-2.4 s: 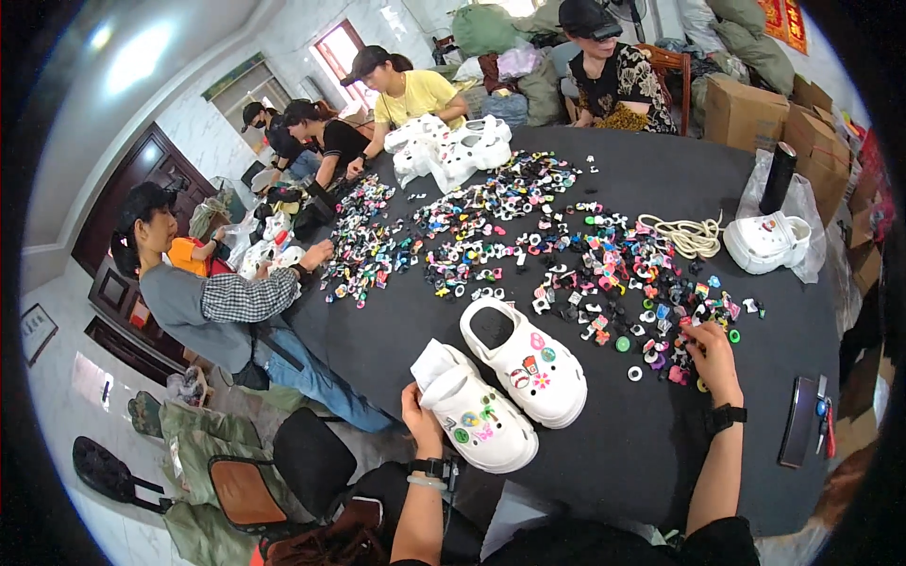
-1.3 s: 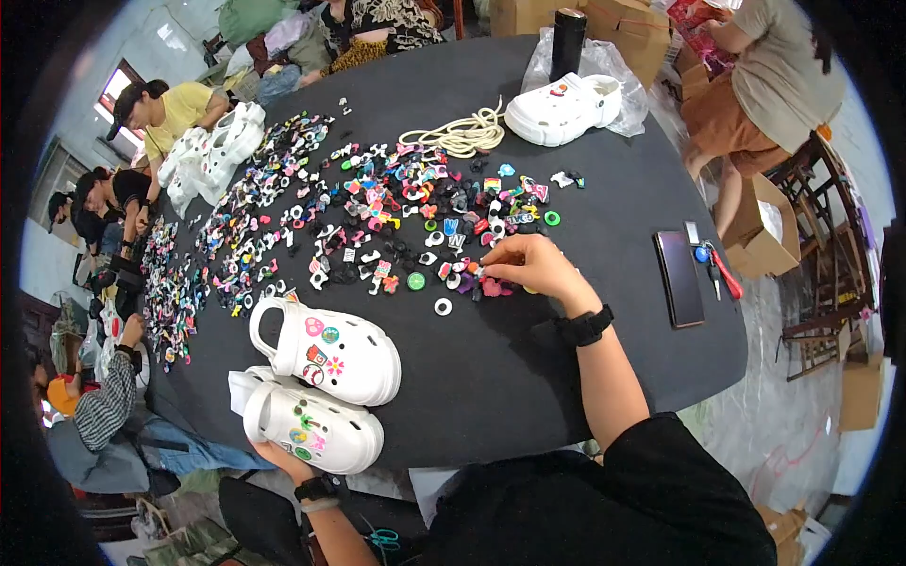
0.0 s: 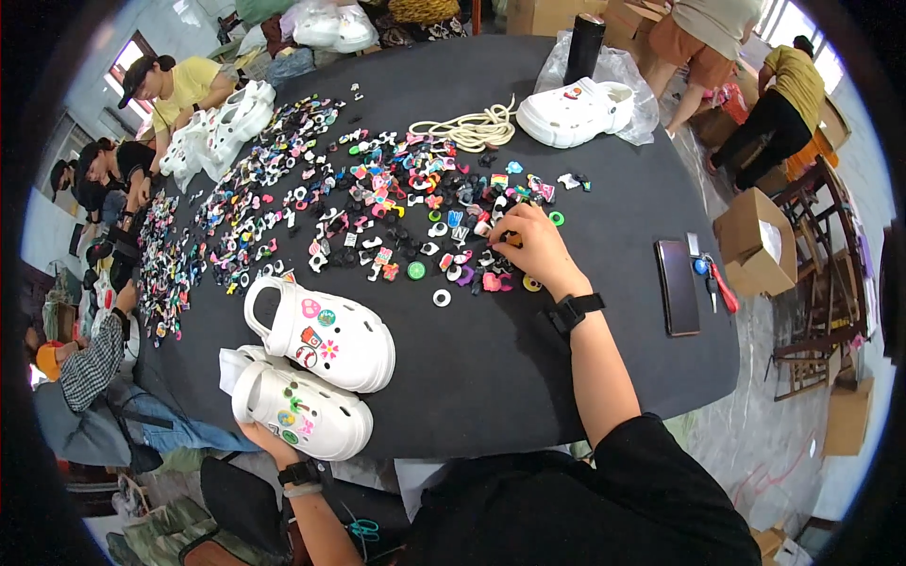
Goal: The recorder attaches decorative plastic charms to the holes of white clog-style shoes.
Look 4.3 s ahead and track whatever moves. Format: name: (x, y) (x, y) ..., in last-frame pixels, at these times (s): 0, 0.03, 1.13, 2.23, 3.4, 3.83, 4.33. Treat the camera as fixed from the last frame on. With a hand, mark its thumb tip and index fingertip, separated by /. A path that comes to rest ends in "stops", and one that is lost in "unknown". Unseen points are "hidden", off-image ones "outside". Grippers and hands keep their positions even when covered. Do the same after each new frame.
black-and-white lettering charm: hidden hidden hidden hidden (476, 229) (455, 254) (419, 307)
right hand: (500, 247)/(496, 238) (500, 246)/(496, 238) (438, 286)/(427, 274) (522, 217)/(520, 208) (492, 231)/(479, 227) (472, 250)/(465, 245) (430, 304)/(424, 298)

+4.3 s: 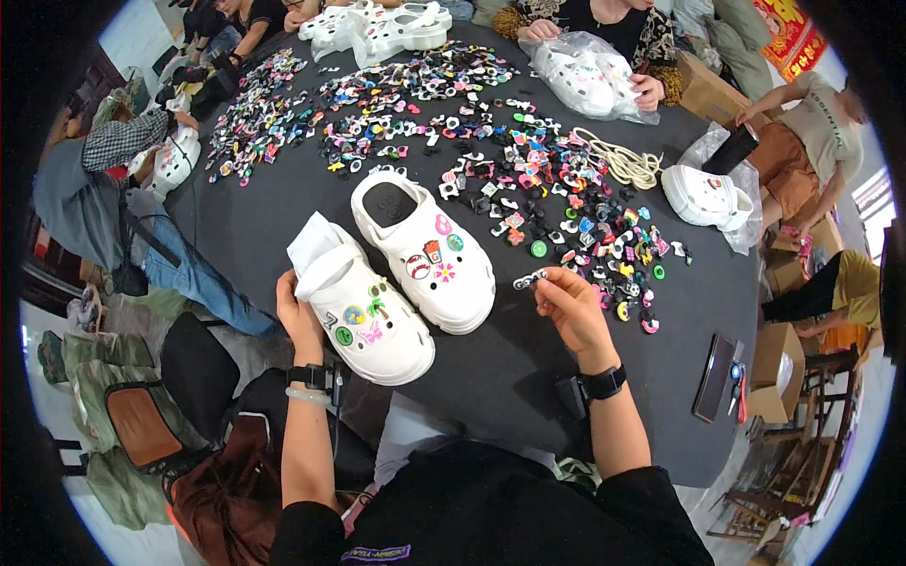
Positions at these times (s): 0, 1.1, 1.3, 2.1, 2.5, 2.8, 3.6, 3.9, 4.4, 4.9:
white clog with baseball, popcorn and pink flower charms: (428, 253) (428, 253) (428, 253) (428, 253) (428, 253) (428, 253) (428, 253) (428, 253) (432, 257) (476, 277)
black-and-white lettering charm: (529, 280) (467, 341) (462, 355) (434, 284) (438, 285) (439, 277) (471, 317) (477, 311) (491, 294) (523, 275)
left hand: (302, 281)/(299, 271) (429, 379)/(419, 350) (456, 378)/(450, 355) (424, 295)/(418, 285) (425, 295)/(427, 279) (427, 295)/(430, 281) (462, 330)/(464, 315) (448, 314)/(452, 290) (399, 255)/(391, 238) (460, 259)/(457, 253)
right hand: (542, 283)/(537, 276) (483, 343)/(477, 334) (476, 354)/(470, 345) (489, 323)/(477, 299) (485, 324)/(475, 303) (485, 322)/(475, 302) (485, 320)/(477, 300) (493, 306)/(484, 300) (503, 293)/(495, 282) (533, 286)/(530, 271)

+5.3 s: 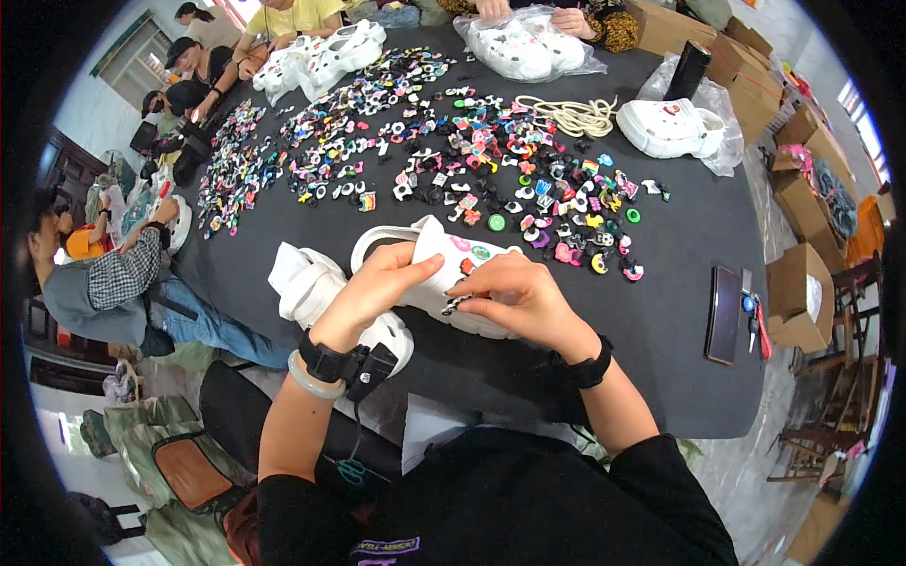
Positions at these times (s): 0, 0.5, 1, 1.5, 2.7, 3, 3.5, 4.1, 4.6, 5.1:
white clog with baseball, popcorn and pink flower charms: (453, 276) (460, 276) (456, 276) (459, 281) (455, 273) (451, 275) (451, 275) (464, 281) stops
left hand: (443, 262)/(451, 269) (451, 281)/(458, 279) (457, 321)/(457, 286) (454, 314)/(458, 287) (462, 314)/(466, 297) (458, 314)/(463, 295) (463, 307)/(467, 290) (454, 300)/(459, 278) (462, 300)/(466, 288) (452, 286)/(459, 275)
right hand: (466, 309)/(460, 291) (463, 310)/(453, 292) (468, 316)/(456, 281) (476, 285)/(470, 258) (474, 316)/(472, 292) (472, 316)/(470, 293) (471, 298)/(472, 282) (492, 255)/(492, 232) (494, 255)/(492, 234) (523, 228)/(517, 210)

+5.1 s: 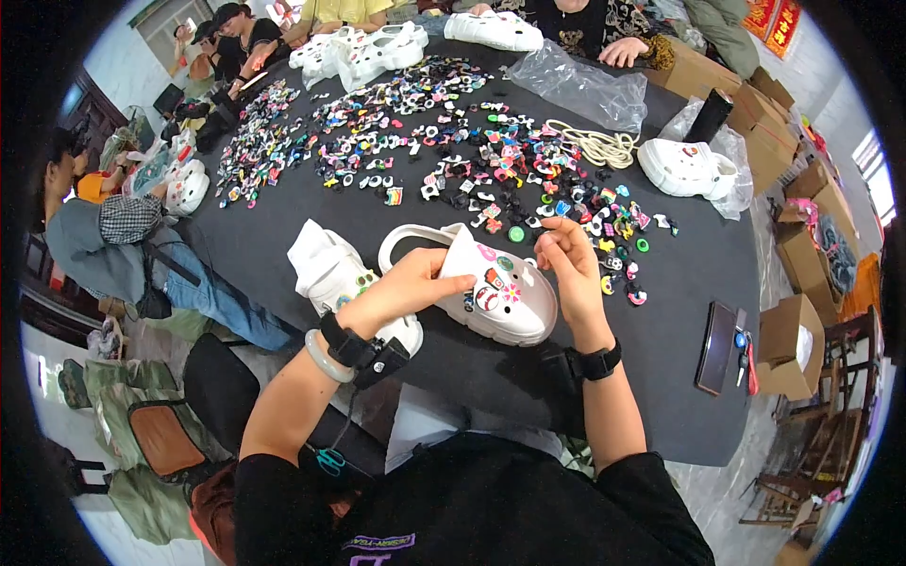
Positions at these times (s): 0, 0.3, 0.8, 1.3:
white clog with baseball, popcorn and pink flower charms: (484, 286) (436, 258) (420, 255) (420, 255)
black-and-white lettering charm: (469, 300) (397, 260) stops
left hand: (473, 285)/(478, 277) (405, 240)/(412, 232) (366, 205)/(374, 199) (347, 269)/(368, 229)

